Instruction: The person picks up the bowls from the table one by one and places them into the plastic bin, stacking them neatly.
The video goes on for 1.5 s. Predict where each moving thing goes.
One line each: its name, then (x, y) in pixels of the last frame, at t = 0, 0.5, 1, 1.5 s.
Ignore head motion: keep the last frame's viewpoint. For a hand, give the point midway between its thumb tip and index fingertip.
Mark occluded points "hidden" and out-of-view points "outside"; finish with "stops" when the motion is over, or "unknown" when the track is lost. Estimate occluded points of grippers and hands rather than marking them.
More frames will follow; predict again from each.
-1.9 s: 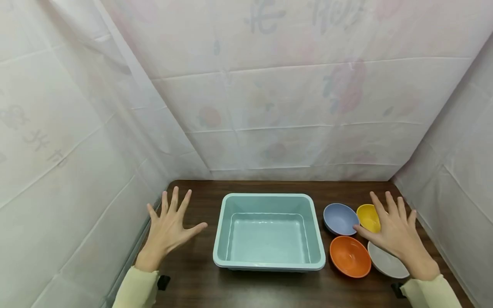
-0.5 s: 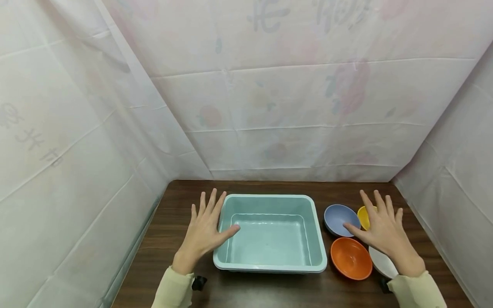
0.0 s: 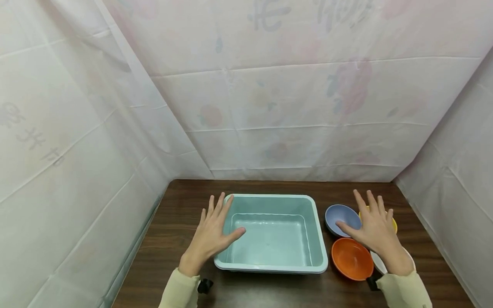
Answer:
right hand: (341, 207) (335, 207) (331, 209) unknown

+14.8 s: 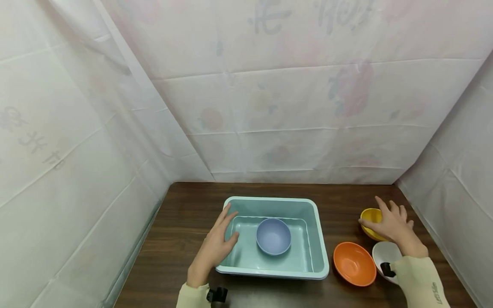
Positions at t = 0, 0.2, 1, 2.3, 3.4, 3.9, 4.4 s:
yellow bowl: (379, 224) (379, 224) (379, 225) (373, 220) (362, 204) (353, 200) (343, 197)
right hand: (364, 208) (365, 210) (363, 218) (355, 214) (343, 203) (335, 198) (325, 197)

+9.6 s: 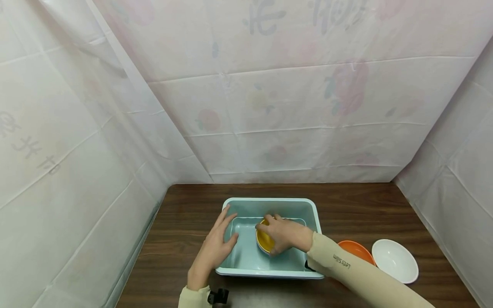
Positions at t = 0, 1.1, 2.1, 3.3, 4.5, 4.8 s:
right hand: (256, 243) (255, 234) (273, 211) (328, 215) (330, 250) (329, 253)

